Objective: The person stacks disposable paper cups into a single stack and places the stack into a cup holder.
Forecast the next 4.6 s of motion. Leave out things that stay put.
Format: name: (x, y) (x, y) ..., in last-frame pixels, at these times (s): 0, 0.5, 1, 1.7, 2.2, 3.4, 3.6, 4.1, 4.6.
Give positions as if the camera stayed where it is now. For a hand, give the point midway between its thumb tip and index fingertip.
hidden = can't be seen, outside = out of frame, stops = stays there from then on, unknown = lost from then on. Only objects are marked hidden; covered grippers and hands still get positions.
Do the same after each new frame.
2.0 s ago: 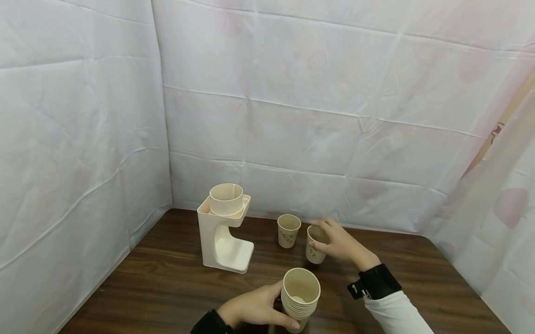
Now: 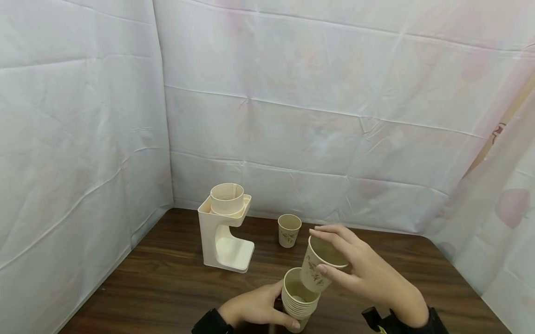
printed paper cup: (320, 264) (310, 273) (308, 277) (303, 286) (302, 289) (302, 289) (301, 289) hidden hidden
right hand: (315, 254) (303, 265) (299, 269) (293, 287) (291, 291) (292, 291) (292, 290) (294, 279) (296, 260)

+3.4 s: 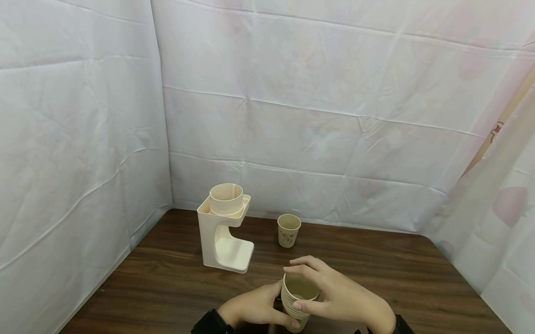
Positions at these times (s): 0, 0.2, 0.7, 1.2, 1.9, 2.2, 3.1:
right hand: (291, 290) (291, 290) (293, 278) (296, 259) (295, 242) (290, 234) (280, 220)

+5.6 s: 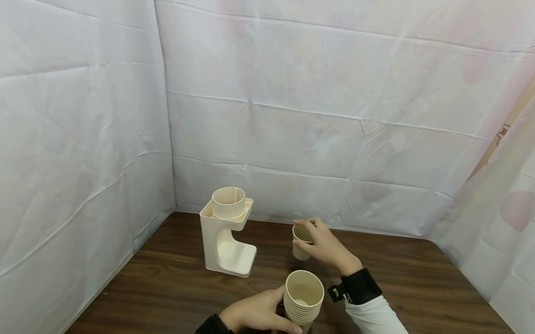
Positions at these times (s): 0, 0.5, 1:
printed paper cup: (303, 242) (309, 250) (320, 252)
right hand: (293, 233) (299, 241) (313, 242)

